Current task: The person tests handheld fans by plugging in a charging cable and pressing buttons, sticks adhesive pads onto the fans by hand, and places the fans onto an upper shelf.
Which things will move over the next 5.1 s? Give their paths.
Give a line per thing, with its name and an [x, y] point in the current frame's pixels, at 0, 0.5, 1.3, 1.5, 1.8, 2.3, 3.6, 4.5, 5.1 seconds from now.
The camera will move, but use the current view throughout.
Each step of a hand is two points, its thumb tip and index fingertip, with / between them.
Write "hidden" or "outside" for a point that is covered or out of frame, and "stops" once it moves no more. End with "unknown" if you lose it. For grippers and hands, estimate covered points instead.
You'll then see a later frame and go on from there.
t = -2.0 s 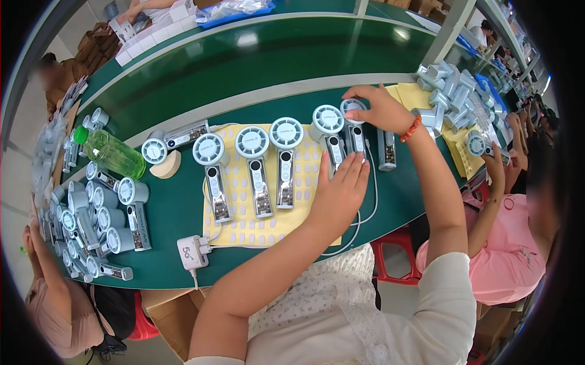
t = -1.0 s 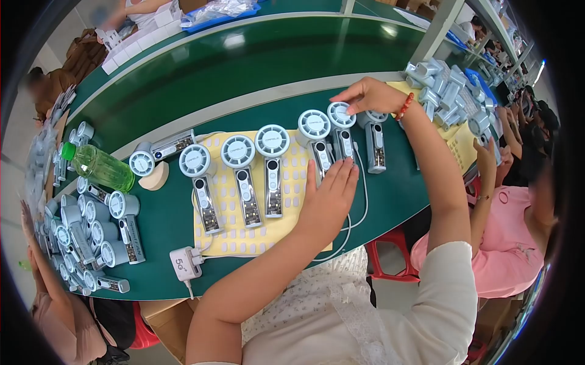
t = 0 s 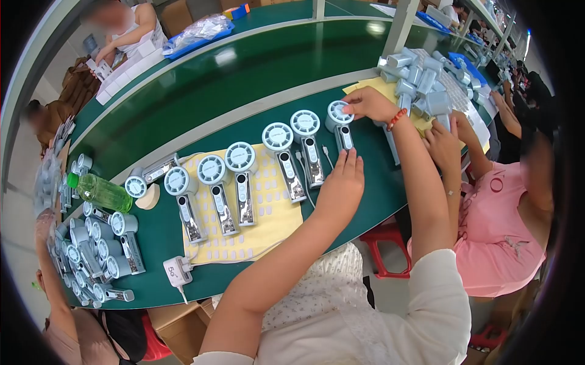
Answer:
light blue handheld fan: [184, 201] [184, 201] [184, 201] [183, 203] [180, 202] [179, 241] [177, 285] [156, 237] [164, 107]
white charging cable: [327, 157] [327, 157] [327, 157] [333, 226] [343, 237] [268, 275] [264, 293] [242, 241] [269, 259]
left hand: [352, 180]/[357, 158] [349, 183]/[358, 159] [173, 231]/[169, 225] [183, 217]/[174, 213] [185, 213]/[177, 211] [165, 248]/[194, 224] [200, 275]/[210, 242] [204, 200]/[200, 188] [177, 109]/[165, 117]
right hand: [343, 109]/[341, 107] [341, 106]/[340, 106] [332, 194]/[337, 180] [338, 194]/[339, 178] [356, 208]/[349, 198] [274, 284]/[261, 275] [257, 291]/[247, 302] [230, 252]/[234, 256] [273, 234]/[274, 238]

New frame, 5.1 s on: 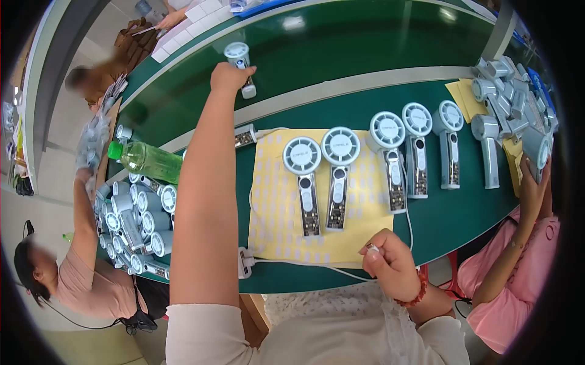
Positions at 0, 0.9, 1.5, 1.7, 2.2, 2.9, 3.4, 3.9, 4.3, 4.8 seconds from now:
light blue handheld fan: [240, 68] [194, 100] stops
light blue handheld fan: [305, 182] [296, 203] [268, 325] [254, 292] [275, 295] [244, 328] [277, 207] [255, 37] [254, 54] [224, 96]
white charging cable: [352, 276] [350, 282] [347, 305] [335, 292] [349, 297] [320, 306] [324, 254] [351, 277] [344, 273] [357, 278]
left hand: [254, 71]/[237, 80] [311, 198]/[296, 196] [260, 287]/[303, 267] [256, 254]/[273, 241] [274, 257]/[298, 247] [269, 332]/[280, 288] [322, 230]/[299, 194] [274, 54]/[261, 55] [288, 56]/[257, 52] [283, 190]/[277, 161]
right hand: [368, 253]/[366, 255] [344, 258]/[344, 245] [348, 296]/[326, 291] [360, 292]/[343, 304] [356, 306]/[338, 325] [313, 318]/[307, 328] [317, 271]/[310, 268] [349, 237]/[341, 243] [335, 248]/[353, 219] [335, 218]/[355, 196]

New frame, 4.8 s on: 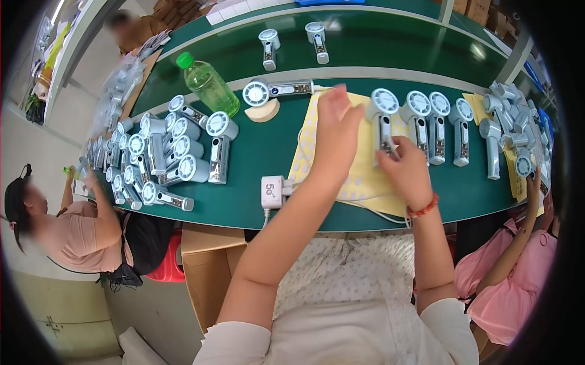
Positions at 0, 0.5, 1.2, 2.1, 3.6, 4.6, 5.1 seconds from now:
light blue handheld fan: [383, 123] [368, 150] [349, 139] [370, 107] [327, 35] stops
light blue handheld fan: [419, 120] [419, 120] [419, 120] [419, 120] [371, 117] [351, 144] [357, 138]
white charging cable: [388, 217] [389, 207] [373, 213] [379, 179] [428, 218] [405, 212] [410, 208]
left hand: [356, 105]/[347, 93] [363, 146]/[386, 132] [341, 140]/[366, 123] [376, 117]/[370, 105] [386, 106]/[400, 99] [361, 149]/[376, 126] [370, 160]/[385, 121]
right hand: [380, 153]/[393, 143] [369, 207]/[378, 181] [379, 208]/[363, 220] [375, 185]/[370, 187] [439, 181]/[420, 181] [392, 219]/[372, 238] [392, 214]/[373, 233]

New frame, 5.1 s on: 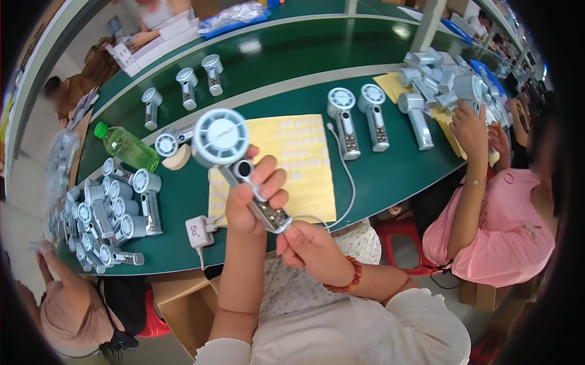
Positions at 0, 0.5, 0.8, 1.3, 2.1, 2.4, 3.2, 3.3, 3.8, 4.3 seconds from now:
light blue handheld fan: [239, 168] [247, 170] [263, 123] [227, 46] [213, 71] stops
light blue handheld fan: [345, 121] [345, 121] [345, 121] [345, 121] [339, 97] [280, 133] [255, 157] [255, 156] [254, 157] [283, 90]
white charging cable: [311, 218] [308, 217] [294, 184] [353, 195] [365, 191] [347, 222] [303, 222] [303, 224] [295, 231] [331, 223]
left hand: [239, 190]/[251, 148] [245, 205]/[267, 156] [290, 141]/[272, 124] [242, 49]/[238, 51] [289, 66]/[315, 79] [279, 120]/[293, 114] [247, 155]/[268, 138] [250, 158]/[271, 136] [240, 172]/[273, 139] [306, 96]/[300, 93]
right hand: [290, 230]/[280, 250] [282, 233]/[274, 250] [287, 189]/[283, 199] [349, 156]/[365, 145] [360, 134]/[354, 145] [348, 176]/[333, 180] [308, 216]/[296, 235] [310, 218]/[296, 238] [299, 224]/[286, 242] [322, 157]/[325, 163]

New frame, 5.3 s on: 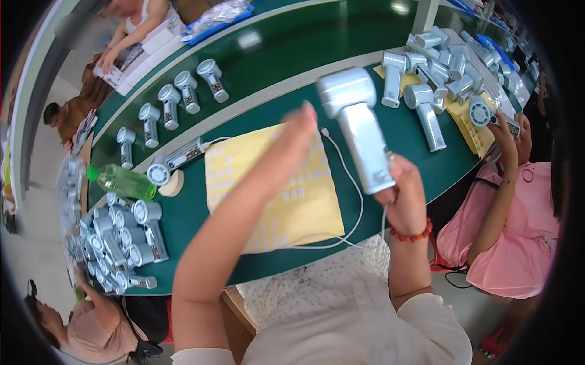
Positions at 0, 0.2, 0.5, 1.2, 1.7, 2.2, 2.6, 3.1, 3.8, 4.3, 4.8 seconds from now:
light blue handheld fan: [357, 128] [282, 164] [250, 217] [211, 256] [197, 268] [205, 113] [213, 59] [206, 70] [197, 85] stops
white charging cable: [366, 247] [338, 273] [321, 307] [278, 302] [287, 286] [273, 267] [391, 198] [342, 269] stops
light blue handheld fan: [425, 115] [425, 115] [425, 115] [425, 115] [425, 115] [425, 115] [425, 115] [424, 109] [425, 116] [387, 159] [345, 252]
light blue handheld fan: [393, 78] [393, 78] [393, 78] [393, 78] [393, 78] [393, 78] [393, 78] [393, 78] [384, 97] [334, 169] [271, 267]
left hand: [308, 111]/[307, 115] [242, 161]/[311, 136] [223, 212]/[268, 198] [220, 282]/[229, 254] [199, 296]/[215, 270] [247, 122]/[243, 116] [221, 60]/[214, 72] [249, 56]/[227, 41] [386, 101]/[379, 110] [341, 191]/[324, 153] [280, 264]/[259, 233]
right hand: [392, 163]/[377, 169] [339, 207]/[316, 213] [333, 247]/[329, 244] [284, 291]/[280, 301] [268, 301]/[263, 305] [284, 254]/[284, 254] [379, 149]/[393, 117] [425, 128]/[439, 118] [430, 136]/[440, 126] [392, 172]/[376, 153] [325, 265]/[314, 234]

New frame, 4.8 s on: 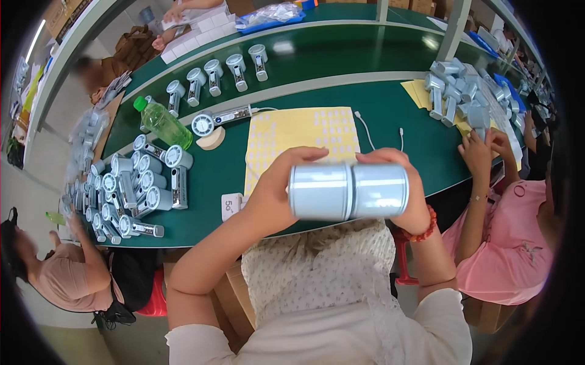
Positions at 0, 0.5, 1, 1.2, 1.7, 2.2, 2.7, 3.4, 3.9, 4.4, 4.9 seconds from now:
light blue handheld fan: [379, 189] [348, 233] [345, 194] [322, 187] [338, 179] [318, 118] [313, 118] stops
light blue handheld fan: [321, 190] [292, 237] [267, 207] [279, 201] [284, 170] [269, 130] [268, 120] [263, 130] stops
light blue handheld fan: hidden hidden hidden hidden hidden [442, 139] [442, 139] [361, 136] [318, 165] [299, 178] [299, 190]
light blue handheld fan: [436, 96] [436, 96] [436, 96] [436, 96] [436, 96] [436, 96] [436, 96] [436, 96] [435, 87] [383, 148] [347, 181]
left hand: [326, 192]/[317, 156] [298, 255]/[300, 277] [286, 218]/[280, 196] [284, 203]/[282, 182] [293, 196]/[270, 163] [283, 137]/[276, 137] [268, 133]/[262, 125] [386, 154]/[370, 130] [328, 172]/[318, 152] [301, 184]/[297, 169] [310, 208]/[301, 178]
right hand: [363, 199]/[361, 163] [342, 261]/[362, 251] [330, 214]/[335, 190] [329, 191]/[321, 187] [355, 178]/[325, 172] [308, 122]/[325, 124] [378, 121]/[391, 116] [378, 166]/[391, 131] [422, 92]/[439, 89] [388, 149]/[374, 136] [347, 202]/[340, 177]

